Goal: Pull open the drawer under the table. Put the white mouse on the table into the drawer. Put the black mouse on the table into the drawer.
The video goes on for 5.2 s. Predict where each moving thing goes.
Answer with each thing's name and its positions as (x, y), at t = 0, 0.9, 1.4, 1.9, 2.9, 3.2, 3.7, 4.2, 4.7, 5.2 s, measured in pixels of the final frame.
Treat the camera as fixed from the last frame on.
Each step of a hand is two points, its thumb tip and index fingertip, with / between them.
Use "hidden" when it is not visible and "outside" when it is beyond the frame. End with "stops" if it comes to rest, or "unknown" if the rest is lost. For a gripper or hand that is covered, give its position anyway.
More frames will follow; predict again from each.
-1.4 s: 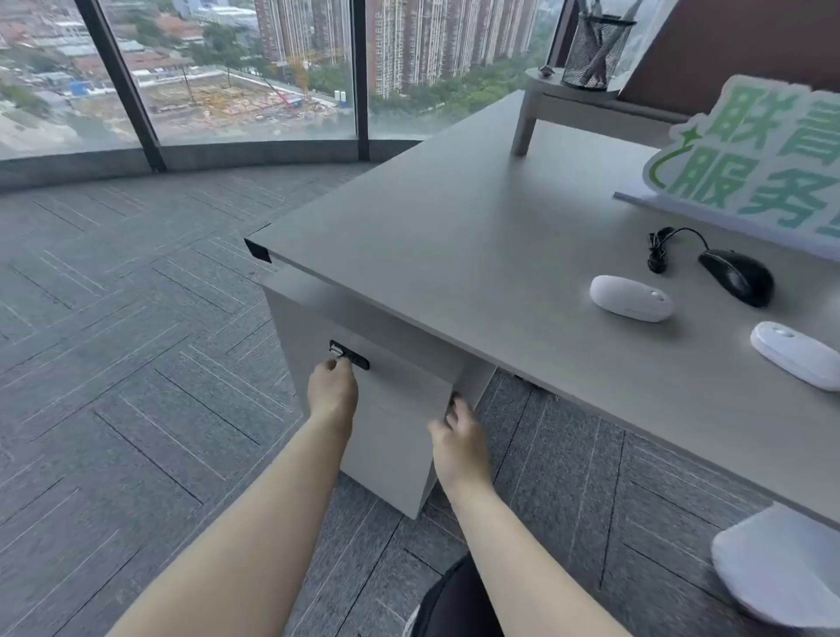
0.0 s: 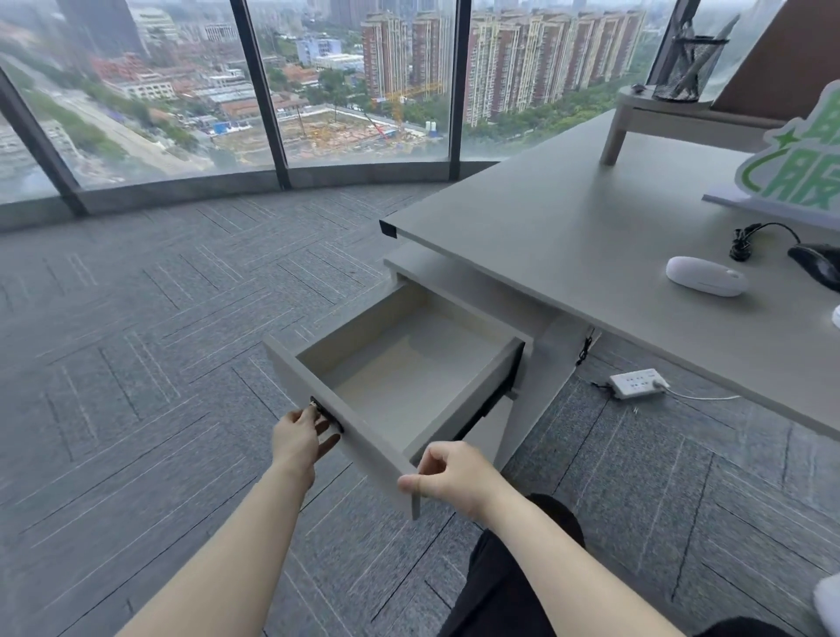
white wireless mouse: (706, 276) (706, 276) (716, 275) (689, 281) (394, 351) (397, 351) stops
white wireless mouse: (836, 317) (836, 317) outside (807, 307) (433, 367) (451, 364) stops
black wired mouse: (816, 264) (816, 264) (816, 264) (816, 264) (816, 264) (816, 264) (816, 264) (799, 268) (792, 279) (609, 225)
black wired mouse: hidden outside outside outside outside outside outside outside outside (755, 232)
left hand: (313, 410)/(319, 411) (422, 325)/(422, 312) (733, 308)/(724, 263) (705, 292)/(674, 266) (412, 357)/(380, 352) (411, 303)/(403, 307) (763, 283)/(735, 260) outside (836, 296)/(829, 267) (637, 244)/(617, 198)
right hand: (396, 483)/(424, 485) (574, 360)/(563, 364) outside (784, 319)/(812, 297) (439, 375)/(443, 354) (444, 325)/(449, 322) outside outside outside (734, 259)/(749, 210)

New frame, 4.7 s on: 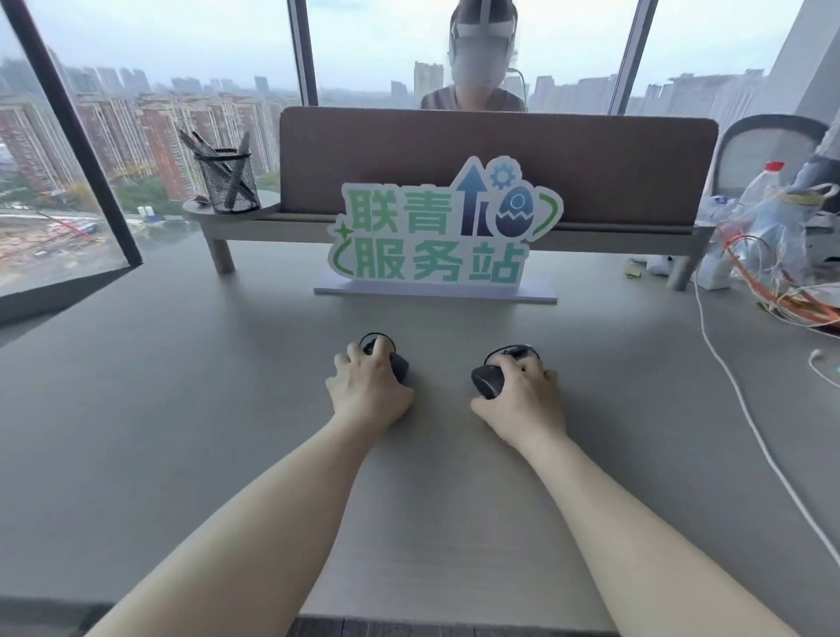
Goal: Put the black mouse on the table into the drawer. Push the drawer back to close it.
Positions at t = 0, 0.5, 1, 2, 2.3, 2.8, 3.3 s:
black wired mouse: (386, 363) (68, 452) outside outside stops
black wired mouse: (495, 380) (162, 463) outside outside outside stops
left hand: (398, 389)/(387, 359) (59, 507)/(9, 442) outside outside outside outside outside
right hand: (480, 401)/(492, 371) (136, 523)/(171, 419) outside outside unknown

